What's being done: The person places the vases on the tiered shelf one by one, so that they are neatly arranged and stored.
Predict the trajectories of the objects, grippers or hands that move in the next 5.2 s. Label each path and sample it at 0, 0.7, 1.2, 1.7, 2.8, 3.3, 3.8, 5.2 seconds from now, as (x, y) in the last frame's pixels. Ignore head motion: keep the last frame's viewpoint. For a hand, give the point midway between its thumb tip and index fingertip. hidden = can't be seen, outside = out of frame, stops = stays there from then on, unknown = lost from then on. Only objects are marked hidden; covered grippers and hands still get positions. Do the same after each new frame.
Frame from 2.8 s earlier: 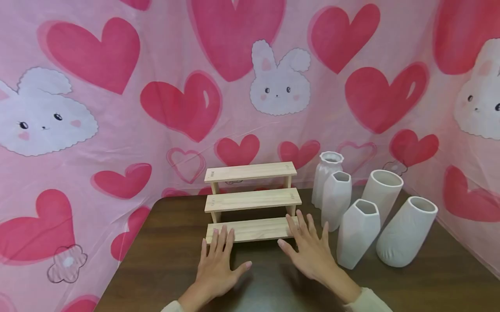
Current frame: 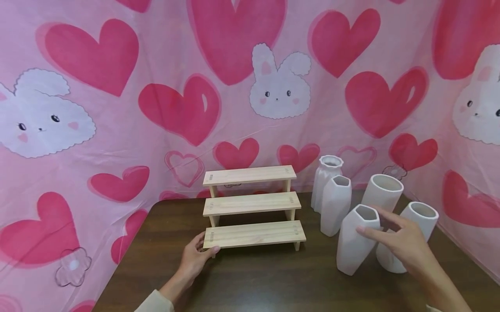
white faceted vase: (356, 240) (327, 244) (293, 234) (255, 219) (229, 210) stops
right hand: (368, 218) (340, 219) (298, 211) (256, 195) (223, 189) (219, 188) (230, 192) (408, 182)

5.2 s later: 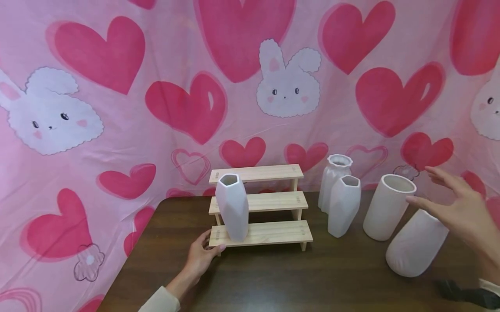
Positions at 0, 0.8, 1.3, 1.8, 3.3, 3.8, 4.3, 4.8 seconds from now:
white tapered textured vase: (417, 244) (418, 241) (407, 240) (396, 239) (297, 205) (277, 203) (271, 205) (270, 208)
right hand: (421, 182) (433, 212) unknown

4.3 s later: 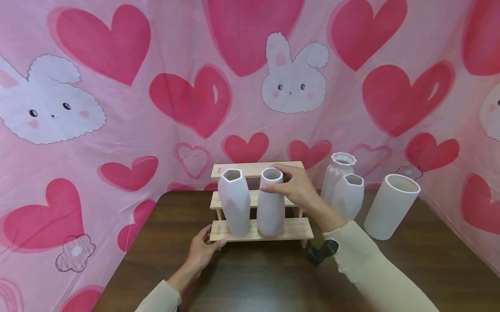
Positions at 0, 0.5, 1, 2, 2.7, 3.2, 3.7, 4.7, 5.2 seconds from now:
white faceted vase: (348, 200) (348, 200) (348, 200) (348, 200) (345, 211) (344, 209) (344, 209) (325, 205) (309, 203)
right hand: (263, 180) (265, 181) (292, 180) (359, 175) (353, 186) (353, 186) (353, 187) (331, 179) (311, 180)

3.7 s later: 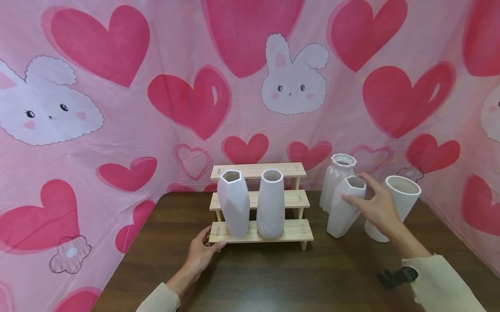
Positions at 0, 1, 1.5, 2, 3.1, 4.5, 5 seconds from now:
white faceted vase: (345, 206) (326, 202) (310, 201) (304, 203) stops
right hand: (352, 185) (332, 177) (312, 178) (304, 181) (311, 179) (409, 175) (403, 186)

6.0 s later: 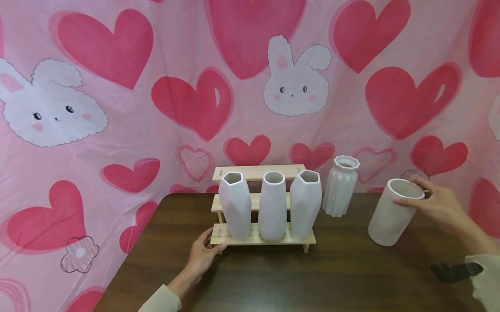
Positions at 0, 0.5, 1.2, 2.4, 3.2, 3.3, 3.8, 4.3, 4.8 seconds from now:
white cylindrical vase: (395, 212) (385, 200) (367, 171) (280, 137) (250, 162) (250, 164) (249, 171) stops
right hand: (405, 190) (396, 175) (380, 143) (284, 107) (245, 139) (244, 141) (241, 149) (242, 150) (250, 142)

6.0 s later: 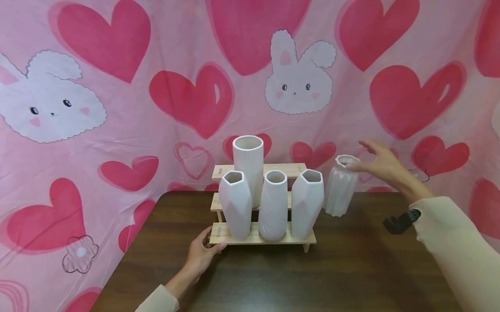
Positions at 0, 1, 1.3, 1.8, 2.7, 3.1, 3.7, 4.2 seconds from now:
white ribbed vase with scalloped rim: (341, 185) (341, 185) (341, 185) (341, 185) (337, 148) (325, 140) (299, 150) (292, 149)
right hand: (354, 152) (346, 168) (347, 167) (348, 167) (351, 119) (337, 112) (305, 122) (295, 123)

